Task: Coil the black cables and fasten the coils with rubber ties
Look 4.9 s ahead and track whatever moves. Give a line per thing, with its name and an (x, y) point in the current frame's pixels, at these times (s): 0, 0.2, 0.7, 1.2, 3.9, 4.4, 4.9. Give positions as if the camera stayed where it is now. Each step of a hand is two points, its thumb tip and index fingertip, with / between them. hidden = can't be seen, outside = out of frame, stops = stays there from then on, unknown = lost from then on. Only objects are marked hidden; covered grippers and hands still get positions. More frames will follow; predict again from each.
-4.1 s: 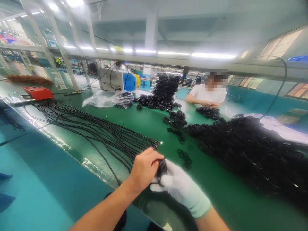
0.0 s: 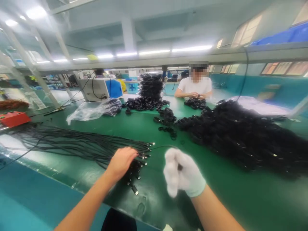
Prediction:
black cable: (156, 148) (158, 163) (152, 185) (164, 166) (155, 171) (147, 170) (147, 199)
left hand: (139, 155)/(141, 159) (139, 177)/(141, 181) (145, 164)/(145, 169) (143, 176)/(145, 182) (134, 173)/(138, 178) (144, 183)/(139, 187) (143, 178)/(139, 182)
right hand: (171, 150)/(161, 159) (179, 138)/(176, 144) (152, 179)/(138, 185) (165, 150)/(158, 152) (155, 158)/(147, 150) (141, 173)/(137, 170) (142, 190)/(133, 195)

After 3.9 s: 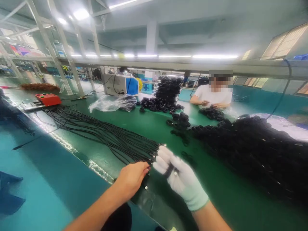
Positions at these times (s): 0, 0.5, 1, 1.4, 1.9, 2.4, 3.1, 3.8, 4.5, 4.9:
black cable: (169, 171) (162, 168) (160, 195) (159, 188) (157, 187) (164, 200) (157, 206) (164, 185) (161, 185) (164, 182)
left hand: (146, 168)/(148, 173) (158, 180)/(152, 182) (157, 174)/(153, 177) (154, 172)/(156, 172) (153, 184)/(154, 180) (154, 193)/(164, 183) (152, 195)/(165, 193) (157, 173)/(162, 166) (152, 178)/(157, 170) (156, 179)/(157, 174)
right hand: (172, 158)/(164, 149) (157, 169)/(152, 165) (157, 185)/(146, 188) (157, 184)/(148, 186) (153, 204)/(146, 215) (158, 193)/(149, 208) (159, 203)/(153, 194) (161, 186)/(150, 179) (154, 189)/(146, 185) (157, 181)/(151, 180)

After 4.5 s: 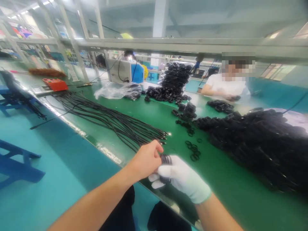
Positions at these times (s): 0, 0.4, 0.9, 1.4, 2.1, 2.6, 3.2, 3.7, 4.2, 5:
black cable: (166, 167) (168, 165) (171, 168) (168, 167) (187, 166) (185, 156) (185, 163) (178, 158) (172, 159) (184, 157)
black rubber tie: hidden hidden hidden hidden hidden (172, 152) (171, 167) (172, 160) (171, 167) hidden
left hand: (157, 161)/(162, 155) (161, 162)/(162, 158) (160, 158)/(162, 155) (162, 161)/(164, 164) (194, 161)/(195, 160) (172, 151)/(167, 155) (167, 161)/(165, 164) (167, 167)/(176, 150) (169, 167)/(169, 162) (169, 140)/(173, 137)
right hand: (159, 170)/(152, 166) (162, 163)/(156, 162) (167, 168)/(160, 165) (161, 175)/(156, 171) (188, 165)/(171, 159) (177, 153)/(175, 147) (185, 176)/(174, 162) (171, 167)/(168, 147) (168, 166)/(169, 146) (177, 169)/(172, 148)

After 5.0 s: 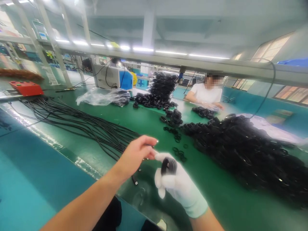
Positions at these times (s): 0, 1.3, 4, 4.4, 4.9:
black cable: (168, 167) (152, 170) hidden hidden hidden
black cable: hidden hidden (132, 156) (153, 176) (172, 160)
left hand: (153, 150)/(158, 146) (144, 167)/(154, 161) (126, 148)/(129, 152) (147, 160)/(148, 166) (158, 151)/(160, 155)
right hand: (161, 181)/(157, 159) (152, 185)/(148, 165) unknown

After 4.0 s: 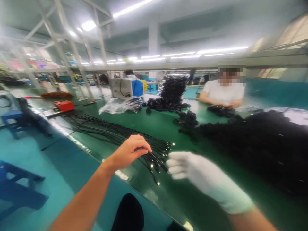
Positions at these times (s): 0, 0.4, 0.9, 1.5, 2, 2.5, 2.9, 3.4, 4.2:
black cable: (154, 157) (176, 175) (193, 161) (190, 174) (189, 177) (191, 167) (186, 183) (192, 167) (185, 171)
left hand: (148, 150)/(151, 153) (168, 161)/(170, 166) (178, 153)/(180, 157) (178, 175)/(180, 179) (177, 156)/(178, 162) (170, 179)/(170, 186) (183, 163)/(180, 163) (167, 169)/(166, 175) (162, 161)/(163, 166)

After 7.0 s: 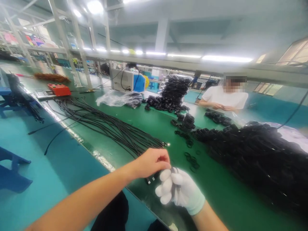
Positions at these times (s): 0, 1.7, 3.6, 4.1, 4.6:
black cable: (174, 184) (167, 194) outside (162, 190) outside
right hand: (174, 175)/(162, 177) (172, 159)/(158, 158) outside/(134, 226) (161, 177)/(155, 165) (141, 230)/(132, 226)

